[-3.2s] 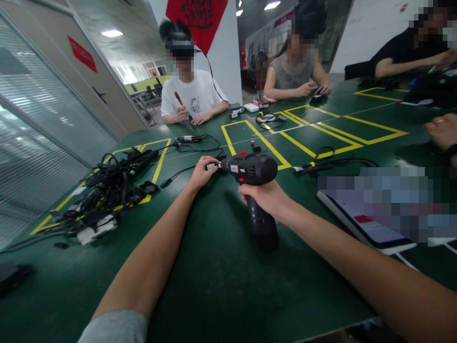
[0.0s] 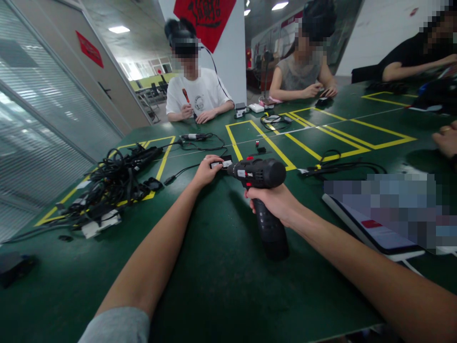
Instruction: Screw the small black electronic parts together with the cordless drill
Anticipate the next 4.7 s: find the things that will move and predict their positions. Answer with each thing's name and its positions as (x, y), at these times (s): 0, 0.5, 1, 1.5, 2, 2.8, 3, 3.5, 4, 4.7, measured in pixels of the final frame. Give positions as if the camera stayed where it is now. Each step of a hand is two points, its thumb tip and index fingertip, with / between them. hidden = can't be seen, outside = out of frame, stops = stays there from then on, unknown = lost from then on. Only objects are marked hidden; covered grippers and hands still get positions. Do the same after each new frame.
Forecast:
black cordless drill: (264, 191) (263, 192) (262, 192) (260, 193) stops
right hand: (246, 197)/(247, 195) (244, 195)/(246, 193) (243, 195)/(246, 194) (243, 197)/(246, 198) (242, 199)/(244, 201) (229, 202)/(233, 202) (228, 202)/(234, 207) (232, 196)/(236, 203) (234, 213)/(238, 205) (234, 206)/(239, 209)

